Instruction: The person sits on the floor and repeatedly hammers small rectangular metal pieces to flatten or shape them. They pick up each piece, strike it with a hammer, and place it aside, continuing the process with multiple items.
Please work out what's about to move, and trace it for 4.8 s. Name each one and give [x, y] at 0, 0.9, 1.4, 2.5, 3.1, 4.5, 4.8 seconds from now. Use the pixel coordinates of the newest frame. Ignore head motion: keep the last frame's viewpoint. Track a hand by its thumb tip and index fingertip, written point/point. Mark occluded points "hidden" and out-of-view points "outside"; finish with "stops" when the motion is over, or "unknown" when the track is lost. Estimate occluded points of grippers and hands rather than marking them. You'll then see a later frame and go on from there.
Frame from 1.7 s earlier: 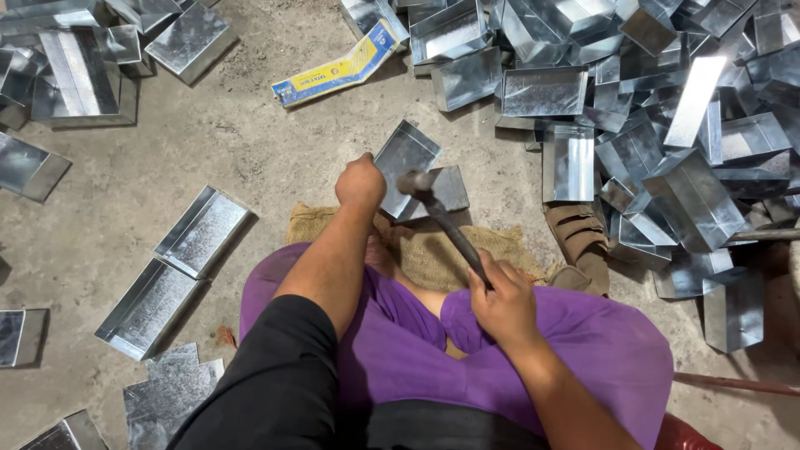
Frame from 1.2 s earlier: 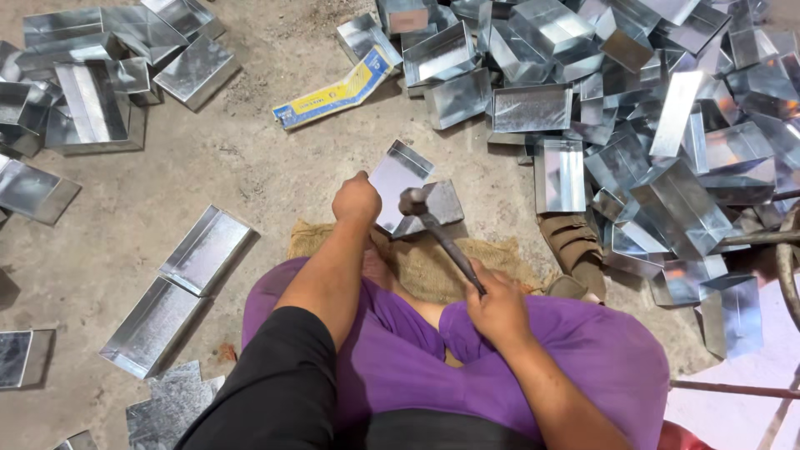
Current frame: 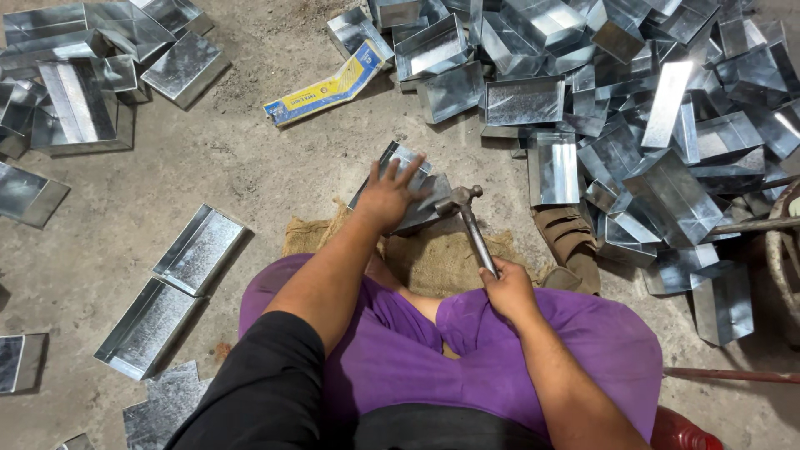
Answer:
ball-peen hammer: [472, 226] [568, 154] [458, 156] [467, 244] [458, 209] [470, 230] [472, 228]
rectangular sheet-metal tray: [394, 184] [420, 183] [428, 186] [406, 184] [380, 212] [393, 217] [394, 179]
left hand: [408, 200]/[426, 186] [396, 181]/[398, 155] [399, 186]/[401, 160] [391, 169]/[379, 161] [378, 205]/[357, 197] [380, 194]/[388, 178] [399, 201]/[419, 167]
right hand: [480, 269]/[478, 260] [553, 235]/[570, 206] [484, 212]/[497, 177] [473, 272]/[472, 276] [475, 252]/[478, 228] [472, 272]/[472, 273] [473, 268]/[471, 266]

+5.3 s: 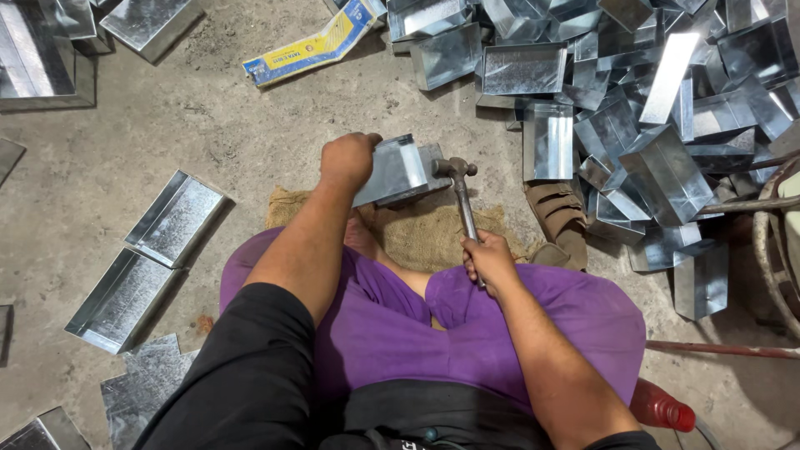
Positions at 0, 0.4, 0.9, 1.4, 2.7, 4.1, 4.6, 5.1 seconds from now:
ball-peen hammer: [464, 206] [488, 181] [475, 182] [471, 200] [458, 224] [455, 202] [510, 172] [449, 186]
rectangular sheet-metal tray: [385, 171] [386, 166] [385, 164] [384, 160] hidden hidden [697, 168] [697, 168]
rectangular sheet-metal tray: [176, 219] [176, 219] [176, 219] [176, 219] [176, 219] [242, 161] [363, 163] [375, 154]
left hand: [364, 152]/[378, 142] [395, 204]/[379, 130] [386, 200]/[383, 131] [384, 198]/[385, 130] [675, 203]/[767, 141] [236, 190]/[233, 187] [349, 198]/[349, 174] [367, 190]/[366, 120]
right hand: [464, 241]/[462, 238] [491, 238]/[496, 211] [490, 239]/[494, 210] [483, 254]/[484, 228] [458, 257]/[461, 244] [459, 236]/[454, 232] [492, 234]/[503, 225] [462, 239]/[465, 223]

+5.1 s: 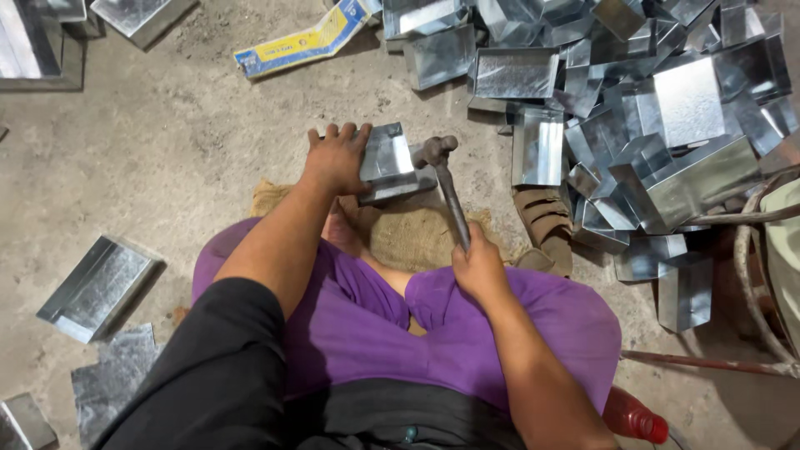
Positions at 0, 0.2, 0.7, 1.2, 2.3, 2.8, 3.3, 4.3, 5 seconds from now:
ball-peen hammer: [449, 190] [472, 181] [488, 190] [480, 191] [687, 169] [507, 134] [536, 161] [467, 192] [746, 347]
rectangular sheet-metal tray: [375, 156] [375, 160] [361, 180] [381, 175] [410, 162] [412, 161] [367, 160] [370, 168] [386, 132]
left hand: [367, 191]/[368, 122] [365, 192]/[362, 126] [370, 173]/[340, 144] [380, 198]/[367, 139] [387, 163]/[386, 136] [385, 166]/[385, 144] [376, 154]/[381, 151] [399, 179]/[381, 127] [388, 181]/[366, 103]
right hand: [460, 243]/[464, 228] [471, 243]/[476, 232] [472, 240]/[479, 230] [470, 249]/[471, 239] [583, 164]/[589, 136] [488, 221]/[491, 205] [505, 238]/[513, 232] [467, 254]/[466, 244] [638, 273]/[650, 259]

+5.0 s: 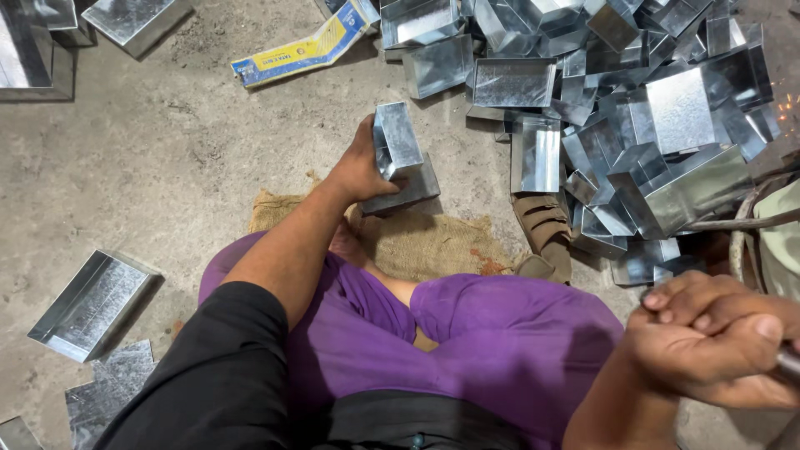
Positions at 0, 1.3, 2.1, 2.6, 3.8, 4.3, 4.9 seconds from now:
ball-peen hammer: [769, 354] [452, 222] [470, 195] [469, 193] [450, 205] [444, 215] [474, 218]
rectangular sheet-metal tray: [396, 141] [383, 179] [375, 187] [369, 183] [375, 175] [373, 173] [396, 173]
left hand: [398, 190]/[376, 112] [376, 215]/[393, 148] [395, 194]/[385, 149] [376, 226]/[394, 150] [365, 207]/[379, 139] [368, 211]/[375, 138] [372, 156]/[377, 136]
right hand: [657, 281]/[669, 268] [475, 273]/[480, 258] [472, 252]/[473, 243] [470, 253]/[470, 242] [464, 258]/[468, 247] [461, 272]/[466, 257] [481, 264]/[488, 237]

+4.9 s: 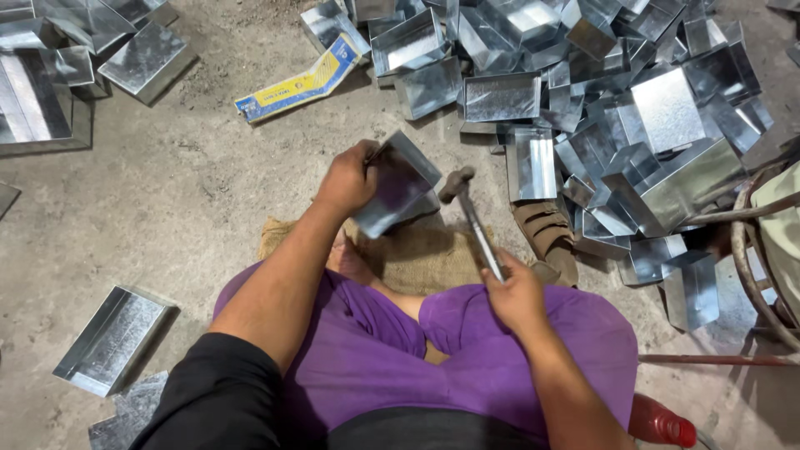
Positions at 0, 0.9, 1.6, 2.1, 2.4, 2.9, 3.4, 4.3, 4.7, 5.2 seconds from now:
ball-peen hammer: [474, 222] [490, 144] [458, 197] [487, 191] [499, 183] [534, 195] [479, 198] [463, 202] [500, 186] [457, 215]
rectangular sheet-metal tray: [395, 183] [418, 185] [371, 176] [382, 183] [386, 187] [368, 200] [391, 155] [398, 152] [381, 182] [380, 181]
left hand: [371, 167]/[375, 147] [383, 186]/[393, 162] [380, 172]/[385, 165] [399, 190]/[382, 149] [381, 216]/[381, 140] [377, 194]/[344, 164] [391, 203]/[365, 132] [395, 197]/[379, 132] [375, 218]/[364, 150] [372, 215]/[368, 149]
right hand: [483, 268]/[489, 241] [490, 220]/[510, 184] [470, 259]/[477, 231] [493, 256]/[505, 229] [502, 254]/[518, 225] [503, 258]/[520, 250] [484, 261]/[492, 235] [475, 263]/[484, 243] [502, 258]/[513, 235] [471, 266]/[477, 240]

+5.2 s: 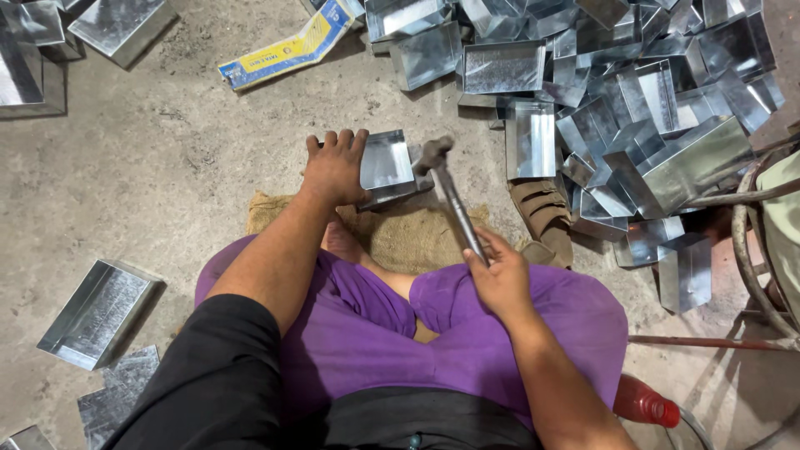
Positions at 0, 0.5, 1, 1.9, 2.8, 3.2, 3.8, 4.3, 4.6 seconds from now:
ball-peen hammer: [452, 200] [440, 220] [443, 213] [447, 203] [440, 218] [550, 177] [447, 181] [435, 187] [523, 184]
rectangular sheet-metal tray: [374, 164] [378, 165] [451, 230] hidden hidden [719, 114] stops
rectangular sheet-metal tray: [98, 314] [98, 314] [99, 313] [100, 311] [236, 183] [362, 174] [360, 173] [364, 174] [367, 193]
left hand: [365, 199]/[360, 130] [370, 206]/[370, 132] [424, 257]/[475, 200] [153, 304]/[77, 276] [258, 218]/[209, 148] [351, 210]/[346, 141] [347, 212]/[346, 141] [352, 215]/[350, 142] [359, 199]/[340, 144]
right hand: [466, 253]/[473, 226] [448, 261]/[450, 244] [435, 254]/[439, 232] [454, 245]/[467, 216] [431, 215]/[433, 222] [516, 212]/[523, 198] [450, 214]/[452, 195] [443, 211]/[443, 197] [506, 213]/[506, 209]

